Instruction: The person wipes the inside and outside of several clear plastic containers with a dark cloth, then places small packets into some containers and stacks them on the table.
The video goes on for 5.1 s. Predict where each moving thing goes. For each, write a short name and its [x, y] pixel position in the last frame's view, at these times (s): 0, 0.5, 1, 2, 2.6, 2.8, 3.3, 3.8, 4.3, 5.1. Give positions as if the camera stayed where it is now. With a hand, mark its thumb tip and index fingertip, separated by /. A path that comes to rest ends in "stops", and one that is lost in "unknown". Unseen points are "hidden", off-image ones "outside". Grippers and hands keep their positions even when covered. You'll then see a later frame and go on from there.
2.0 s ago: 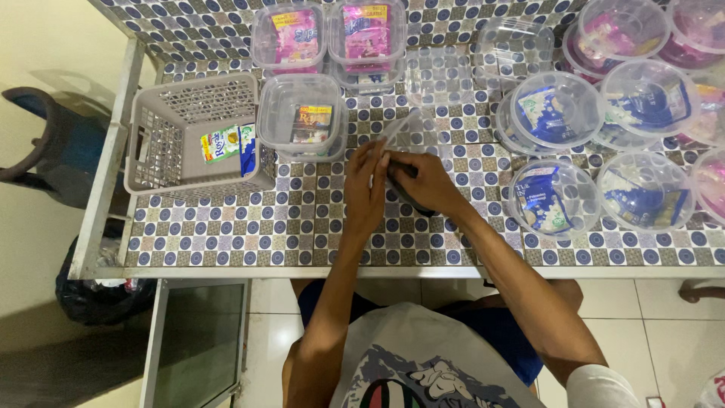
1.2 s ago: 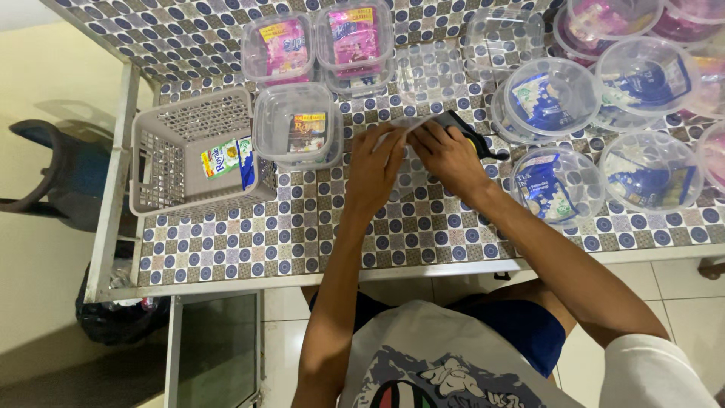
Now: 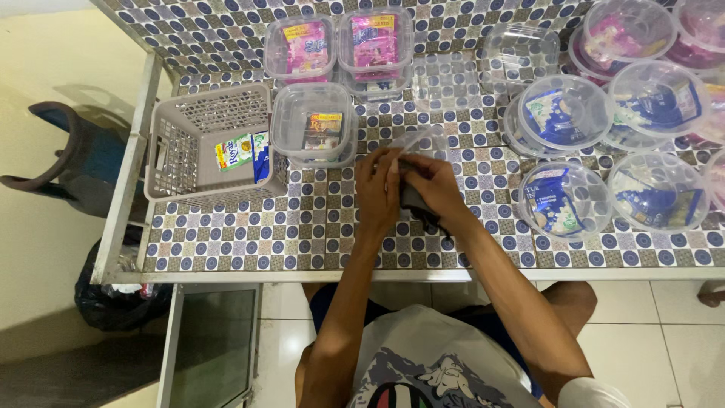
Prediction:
dark grey cloth: [417, 199] [415, 174] [411, 189] [454, 193] [455, 177] [457, 172] [446, 213] [473, 193] [483, 194] [488, 192]
clear square plastic container: [417, 159] [413, 156] [409, 153] [438, 167] [425, 186] [419, 186] [415, 144] [399, 148] [395, 137] [395, 137]
clear square plastic lid: [445, 82] [445, 82] [445, 82] [445, 82] [445, 82] [445, 82] [445, 82] [445, 82] [445, 82] [463, 65]
left hand: [394, 165]/[398, 149] [398, 170]/[400, 150] [389, 172]/[385, 153] [424, 177]/[429, 163] [403, 181]/[421, 174] [392, 180]/[408, 172] [426, 187]/[433, 165] [432, 181]/[428, 158] [497, 85]/[462, 58] [509, 87]/[476, 52]
right hand: [404, 173]/[398, 159] [405, 170]/[407, 154] [406, 192]/[397, 181] [451, 218]/[439, 198] [462, 160]/[447, 146] [463, 152]/[450, 135] [460, 190]/[442, 187] [489, 189]/[494, 169] [506, 183]/[510, 167] [508, 181]/[511, 165]

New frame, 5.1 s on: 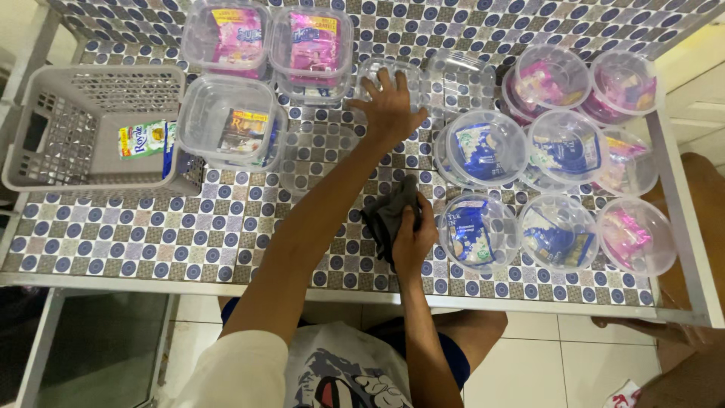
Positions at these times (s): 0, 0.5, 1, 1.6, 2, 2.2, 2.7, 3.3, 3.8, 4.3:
dark grey cloth: [391, 218] [384, 219] [376, 207] [305, 183] [342, 166] [325, 168] [328, 190] [344, 176] [335, 170] [312, 170]
clear square plastic lid: [389, 86] [395, 109] [351, 152] [344, 151] [346, 172] [342, 163] [342, 178] [351, 181] [353, 176] [335, 176]
left hand: [424, 115]/[395, 76] [402, 102]/[401, 75] [302, 140]/[340, 125] [283, 151]/[320, 140] [297, 173]/[323, 150] [294, 169]/[320, 146] [301, 183]/[313, 166] [315, 198]/[323, 174] [313, 198]/[319, 171] [297, 192]/[302, 164]
right hand: [410, 208]/[414, 192] [403, 211]/[411, 195] [389, 204]/[393, 179] [316, 213]/[306, 184] [353, 180]/[348, 147] [338, 190]/[328, 157] [330, 219]/[313, 193] [356, 189]/[343, 156] [348, 191]/[329, 151] [326, 188]/[304, 154]

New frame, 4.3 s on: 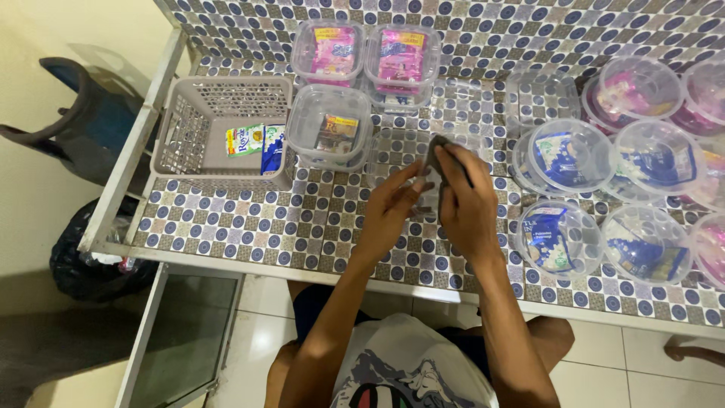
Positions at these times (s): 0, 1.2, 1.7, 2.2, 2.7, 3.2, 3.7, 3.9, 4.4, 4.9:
dark grey cloth: [442, 164] [458, 167] [472, 147] [470, 176] [438, 199] [450, 198] [446, 161] [427, 164] [425, 187] [470, 155]
clear square plastic lid: [439, 176] [444, 181] [438, 174] [430, 164] [428, 150] [430, 159] [438, 172] [440, 157] [423, 146] [445, 168]
left hand: [418, 185]/[420, 161] [412, 186]/[420, 171] [405, 191]/[412, 176] [396, 181]/[400, 168] [404, 174]/[400, 159] [399, 176]/[400, 164] [411, 186]/[413, 157] [408, 181]/[407, 154] [387, 172]/[382, 145] [408, 181]/[411, 155]
right hand: [452, 182]/[439, 149] [449, 197]/[429, 167] [483, 179]/[468, 138] [482, 190]/[474, 156] [449, 214]/[435, 184] [463, 195]/[445, 165] [456, 180]/[445, 148] [440, 191]/[425, 160] [431, 209]/[416, 183] [482, 175]/[469, 144]

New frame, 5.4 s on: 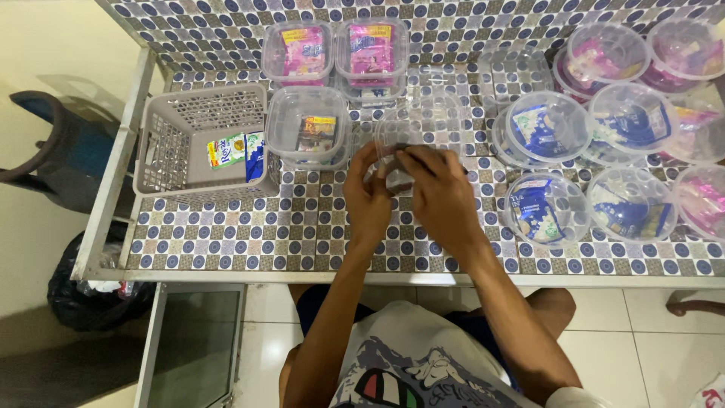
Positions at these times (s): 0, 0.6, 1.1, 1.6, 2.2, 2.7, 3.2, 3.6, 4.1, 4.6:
dark grey cloth: [408, 161] [411, 163] [427, 147] [415, 151] [441, 199] [477, 235] [470, 212] [471, 205] stops
clear square plastic lid: [417, 138] [414, 135] [428, 141] [421, 144] [406, 168] [412, 215] [397, 223] stops
clear square plastic lid: [441, 93] [441, 93] [441, 93] [441, 93] [441, 93] [441, 93] [441, 93] [441, 93] [455, 86] [484, 85]
left hand: [384, 168]/[377, 141] [379, 162]/[374, 138] [394, 166]/[391, 139] [389, 162]/[384, 139] [384, 182]/[383, 157] [406, 256]/[424, 242] [426, 195]/[441, 178] [475, 111]/[457, 74] [486, 105]/[462, 68] [497, 66]/[479, 61]
right hand: [420, 183]/[403, 157] [418, 183]/[399, 157] [436, 170]/[424, 139] [429, 174]/[411, 145] [447, 186]/[428, 162] [489, 228]/[481, 204] [480, 202]/[486, 180] [483, 199]/[488, 177] stops

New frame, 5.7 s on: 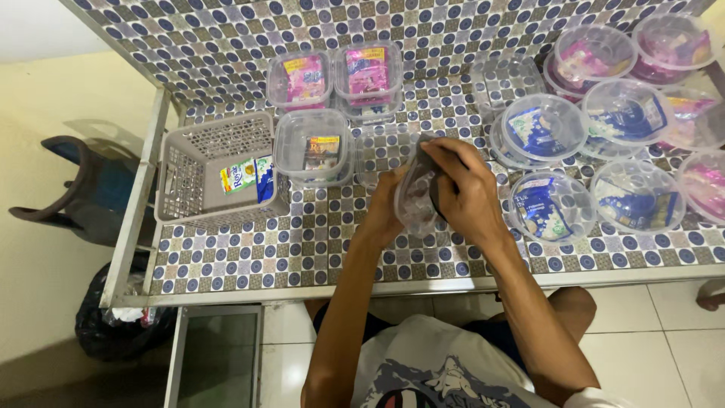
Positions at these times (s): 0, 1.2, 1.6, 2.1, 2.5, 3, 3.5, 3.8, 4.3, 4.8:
dark grey cloth: [431, 172] [436, 162] [436, 166] [423, 175] [461, 160] [436, 166] [497, 185] [454, 204] [454, 190] [460, 213]
clear square plastic lid: [421, 187] [440, 162] [440, 149] [414, 129] [424, 150] [437, 147] [437, 177] [422, 199] [405, 216] [329, 231]
left hand: [394, 170]/[425, 169] [412, 172]/[408, 142] [411, 177]/[410, 147] [380, 162]/[369, 141] [385, 169]/[380, 142] [410, 172]/[404, 149] [409, 199]/[419, 192] [422, 233]/[432, 224] [397, 249]/[406, 242] [338, 274]/[347, 256]
right hand: [447, 174]/[427, 145] [452, 169]/[435, 138] [453, 168]/[433, 138] [427, 198]/[405, 179] [475, 166]/[458, 140] [441, 168]/[428, 144] [511, 170]/[507, 147] [465, 200]/[443, 180] [458, 183]/[439, 163] [467, 201]/[458, 179]

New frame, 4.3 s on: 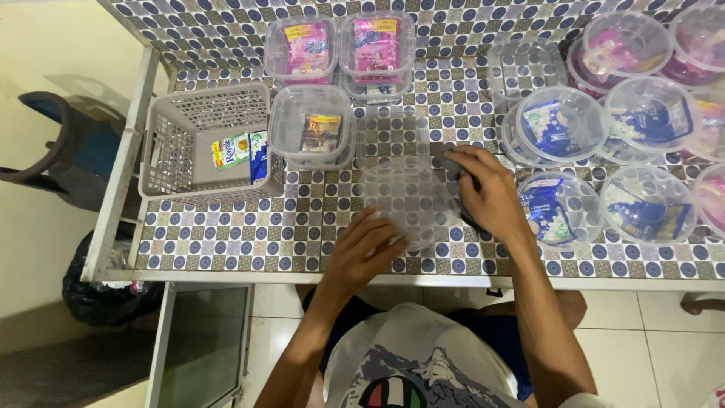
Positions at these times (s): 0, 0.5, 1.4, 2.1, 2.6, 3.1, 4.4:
dark grey cloth: [462, 184] [467, 207] [482, 194] [470, 198] [470, 208] [454, 160] [425, 207]
clear square plastic lid: [408, 204] [326, 213] [321, 218] stops
clear square plastic container: [527, 69] [527, 69] [538, 55] [480, 60] [403, 118] [420, 156] [431, 165]
left hand: [397, 244]/[407, 238] [334, 262]/[344, 245] [510, 62]/[488, 80] [451, 88]/[439, 95] [398, 149]/[382, 156] [421, 188]/[403, 140] [414, 174]/[414, 140]
right hand: [467, 176]/[448, 153] [475, 195]/[467, 170] [493, 189]/[496, 167] [469, 200]/[481, 170] [478, 200]/[487, 173] [460, 137]/[461, 120] [427, 203]/[414, 185]

